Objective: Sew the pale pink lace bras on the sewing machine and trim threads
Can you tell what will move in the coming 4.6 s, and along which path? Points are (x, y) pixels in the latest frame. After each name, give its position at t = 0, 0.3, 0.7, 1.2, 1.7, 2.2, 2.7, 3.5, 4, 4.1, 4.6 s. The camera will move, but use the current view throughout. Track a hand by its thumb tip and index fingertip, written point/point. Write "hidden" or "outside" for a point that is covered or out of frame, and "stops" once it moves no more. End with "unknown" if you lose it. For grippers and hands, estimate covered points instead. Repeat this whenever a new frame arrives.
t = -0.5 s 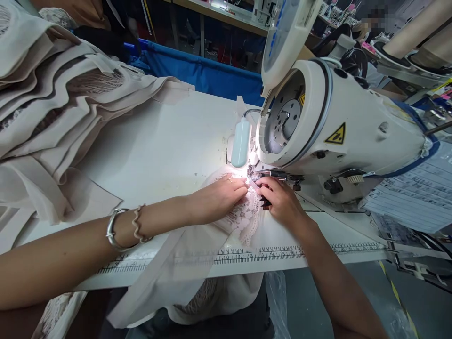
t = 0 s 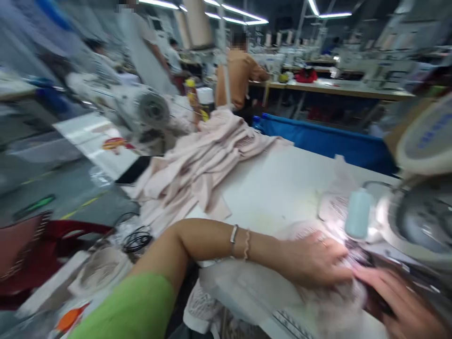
pale pink lace bra: (328, 268) (316, 239) (311, 261) (319, 267) (316, 258) (316, 244) (315, 234) (314, 225) (314, 221) (314, 221) (311, 217)
black thread snips: (368, 293) (367, 292) (366, 290) (370, 295) (371, 297) (369, 296) (370, 296) (370, 298) (368, 297) (368, 297) (377, 304)
left hand: (338, 281)/(338, 271) (333, 280)/(339, 273) (338, 283)/(327, 278) (339, 284)/(336, 280) (342, 270)/(332, 267) (329, 256)/(325, 264) (323, 252)/(324, 261) (332, 259)/(328, 264) (335, 258)/(324, 263) (333, 256)/(323, 261) (330, 266)/(341, 275)

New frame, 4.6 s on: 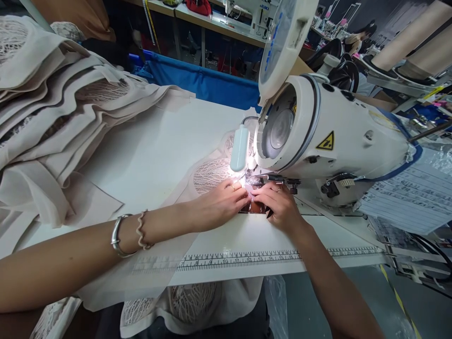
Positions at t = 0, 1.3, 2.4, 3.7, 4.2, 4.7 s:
pale pink lace bra: (218, 169) (210, 146) (169, 187) stops
pale pink lace bra: (184, 306) (184, 306) (184, 307) (119, 301) (116, 300) (119, 303)
black thread snips: (266, 210) (267, 206) (183, 297) (184, 265) (183, 282) (189, 314)
left hand: (239, 202)/(248, 204) (224, 168)/(227, 159) (158, 308)/(165, 295) (36, 274)/(49, 265) (32, 273)/(38, 274) (48, 265)/(41, 271)
right hand: (258, 199)/(250, 202) (272, 198)/(257, 202) (186, 295)/(176, 298) (182, 263)/(180, 262) (187, 266)/(176, 265) (202, 279)/(180, 273)

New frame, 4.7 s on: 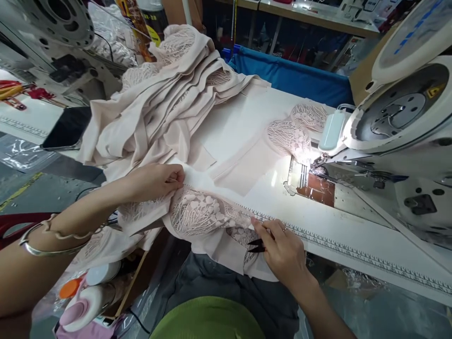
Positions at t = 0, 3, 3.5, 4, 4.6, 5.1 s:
pale pink lace bra: (208, 221) (276, 234) (267, 229) (266, 232) (269, 218) (275, 200)
black thread snips: (257, 246) hidden hidden (297, 206) (284, 214) (288, 215)
left hand: (180, 182)/(176, 185) (292, 243)/(284, 227) (278, 209)/(261, 221) (280, 211)/(265, 219) (279, 172)/(277, 183) (243, 146)/(236, 130)

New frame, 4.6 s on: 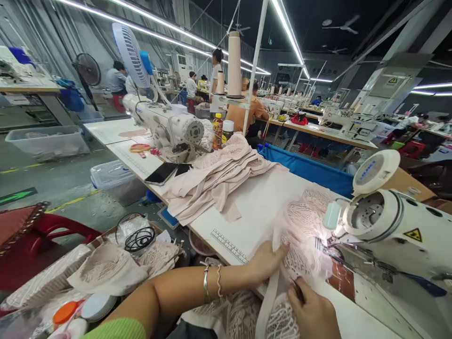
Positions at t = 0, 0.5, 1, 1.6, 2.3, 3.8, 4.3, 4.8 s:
pale pink lace bra: (282, 287) (289, 271) (340, 316) (324, 309) (321, 311) (323, 311) (322, 297) (319, 293)
black thread snips: (298, 292) (303, 296) (359, 299) (337, 271) (327, 267) (331, 273) (332, 267) (351, 306)
left hand: (292, 237)/(291, 251) (265, 211)/(261, 197) (326, 310)/(341, 295) (323, 279)/(325, 261) (321, 278)/(314, 267) (308, 268)/(322, 274) unknown
right hand: (288, 285)/(288, 296) (303, 296)/(299, 293) (365, 304)/(371, 321) (334, 267)/(335, 275) (333, 263)/(325, 263) (341, 279)/(325, 256) (340, 270)/(328, 262) (344, 291)/(341, 289)

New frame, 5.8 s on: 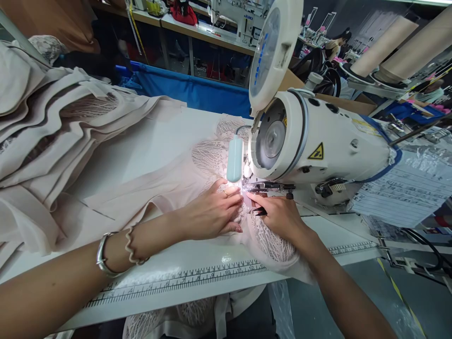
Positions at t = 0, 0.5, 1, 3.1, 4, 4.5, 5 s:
pale pink lace bra: (214, 151) (214, 151) (214, 151) (156, 104) (124, 252) hidden hidden
pale pink lace bra: (247, 219) (247, 217) (250, 219) (247, 208) stops
black thread snips: (259, 211) (260, 207) (268, 220) (213, 242) (225, 209) outside outside
left hand: (246, 229)/(237, 212) (247, 228)/(242, 209) (251, 235)/(243, 210) (95, 63)/(154, 74) unknown
right hand: (265, 209)/(246, 193) (264, 203)/(245, 194) (279, 218)/(255, 203) (196, 237)/(197, 263) (201, 201)/(192, 227) outside outside

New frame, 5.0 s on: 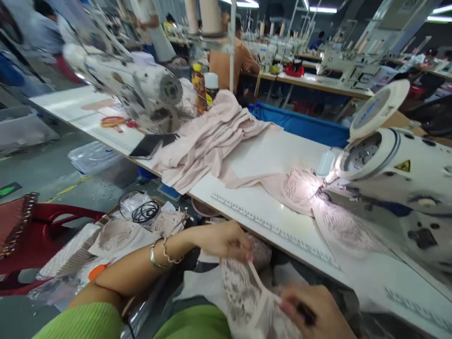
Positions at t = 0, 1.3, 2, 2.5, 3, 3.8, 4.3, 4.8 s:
pale pink lace bra: (254, 303) (281, 302) (271, 286) (271, 271) (271, 277) (271, 283) (276, 282) (277, 282)
black thread snips: (305, 313) (350, 331) (328, 323) (329, 307) (341, 308) (314, 299) (327, 291) (316, 290)
left hand: (255, 265)/(235, 269) (281, 244)/(281, 243) (266, 263)/(261, 261) (255, 247)/(256, 248) (259, 260)/(253, 256) (285, 279)/(268, 283) (279, 273)/(266, 280) (293, 288)/(288, 277)
right hand: (279, 303)/(285, 315) (313, 316)/(304, 328) (302, 307)/(304, 322) (308, 282)/(313, 289) (311, 294)/(315, 308) (291, 290)/(293, 291) (304, 275)/(311, 289) (293, 273)/(300, 277)

